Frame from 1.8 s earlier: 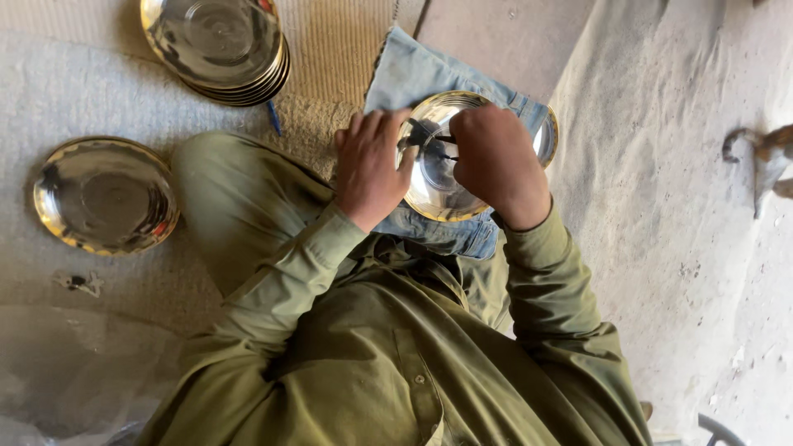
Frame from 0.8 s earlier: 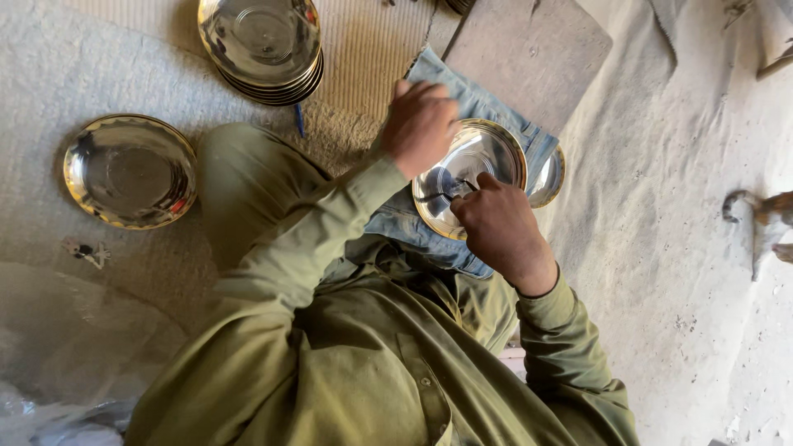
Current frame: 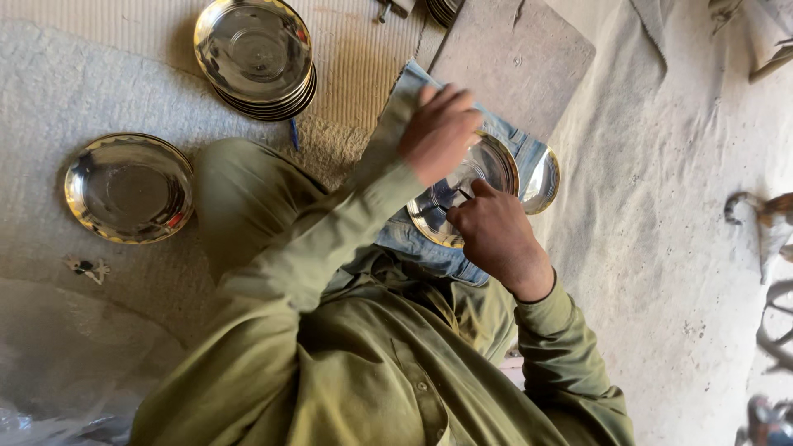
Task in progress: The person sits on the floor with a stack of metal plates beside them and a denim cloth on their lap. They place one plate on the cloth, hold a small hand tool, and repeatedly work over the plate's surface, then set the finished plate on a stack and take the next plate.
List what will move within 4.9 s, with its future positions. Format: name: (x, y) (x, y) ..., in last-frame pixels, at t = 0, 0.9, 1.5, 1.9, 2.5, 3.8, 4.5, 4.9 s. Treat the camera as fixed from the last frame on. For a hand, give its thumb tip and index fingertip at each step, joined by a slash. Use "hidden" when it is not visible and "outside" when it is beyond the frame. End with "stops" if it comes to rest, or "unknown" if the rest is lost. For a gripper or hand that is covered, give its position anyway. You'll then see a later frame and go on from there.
gold-rimmed steel plate: (462, 188) (446, 171) (244, 49) (259, 59) (255, 49) stops
gold-rimmed steel plate: (540, 181) (540, 181) (540, 181) (544, 184) (624, 192) (462, 171) (465, 172) (464, 181)
dark metal divider compass: (454, 202) (524, 215) (566, 204) (549, 199) (631, 257) (485, 202) (482, 197) (474, 175)
left hand: (478, 135)/(465, 127) (490, 130)/(483, 117) (227, 95)/(222, 76) (260, 91)/(258, 83) (284, 103)/(278, 92) (464, 202)/(456, 118) (466, 199)/(456, 118) (452, 187)/(440, 124)
right hand: (473, 228)/(464, 228) (514, 218)/(512, 201) (552, 189)/(557, 203) (529, 197)/(543, 207) (610, 233)/(616, 252) (477, 217)/(497, 189) (474, 211)/(492, 184) (488, 177)/(480, 161)

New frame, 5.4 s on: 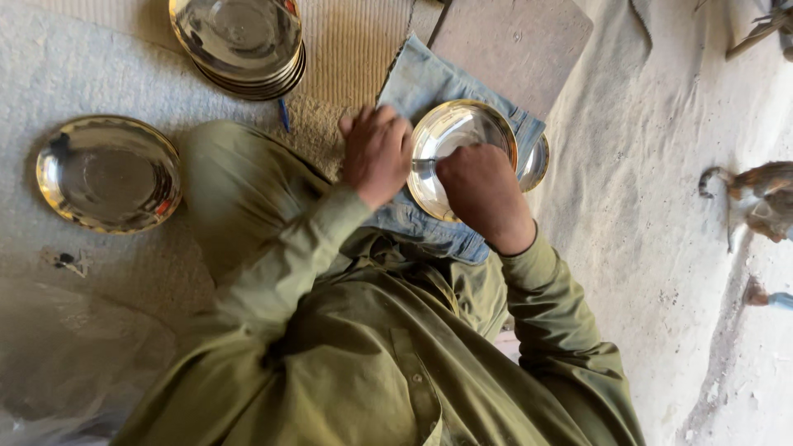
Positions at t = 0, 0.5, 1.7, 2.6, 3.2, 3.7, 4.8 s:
gold-rimmed steel plate: (462, 160) (460, 162) (458, 163) (322, 56) (230, 17) (235, 17) (238, 24)
gold-rimmed steel plate: (534, 162) (534, 162) (534, 162) (534, 162) (525, 157) (560, 176) (469, 172)
dark metal divider compass: (429, 161) (425, 164) (457, 177) (603, 167) (535, 177) (590, 198) (496, 196)
left hand: (414, 136)/(407, 140) (410, 168)/(398, 167) (428, 128)/(415, 129) (258, 18)/(259, 10) (244, 61)/(235, 58) (238, 64)/(234, 57) (463, 186)/(454, 106)
right hand: (458, 175)/(456, 181) (460, 177)/(455, 179) (472, 204)/(462, 206) (585, 177)/(592, 172) (520, 179)/(530, 186) (569, 192)/(586, 194) (488, 211)/(512, 185)

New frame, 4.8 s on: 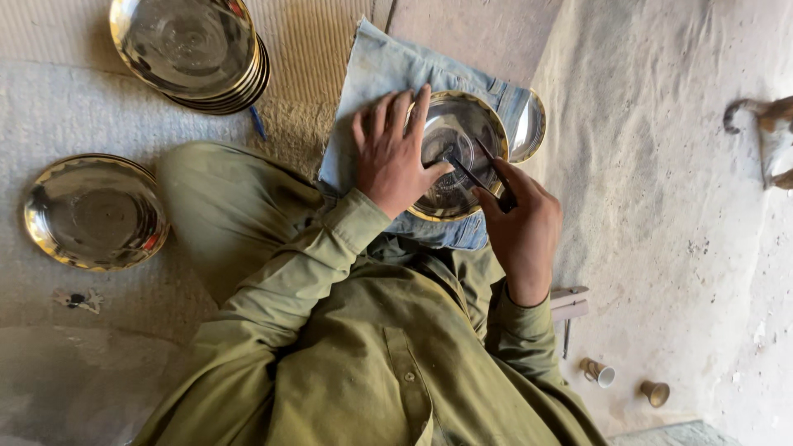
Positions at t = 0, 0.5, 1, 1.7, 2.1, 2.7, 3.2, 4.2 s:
gold-rimmed steel plate: (446, 156) (448, 156) (449, 157) (448, 154) (448, 153) (448, 155) (449, 155) (223, 17)
dark metal divider compass: (483, 175) (471, 175) (467, 168) (413, 167) (436, 169) (441, 174) (444, 175) (579, 126)
left hand: (449, 168)/(424, 85) (454, 174)/(427, 87) (452, 172)/(428, 87) (402, 119)/(392, 129) (399, 141)/(384, 149) (405, 128)/(393, 131) (394, 144)/(381, 146) (177, 58)/(166, 34)
right hand: (477, 192)/(499, 161) (463, 192)/(482, 159) (463, 185)/(471, 153) (443, 185)/(442, 189) (449, 194)/(447, 195) (461, 201)/(450, 200) (465, 203)/(456, 204) (581, 134)/(569, 133)

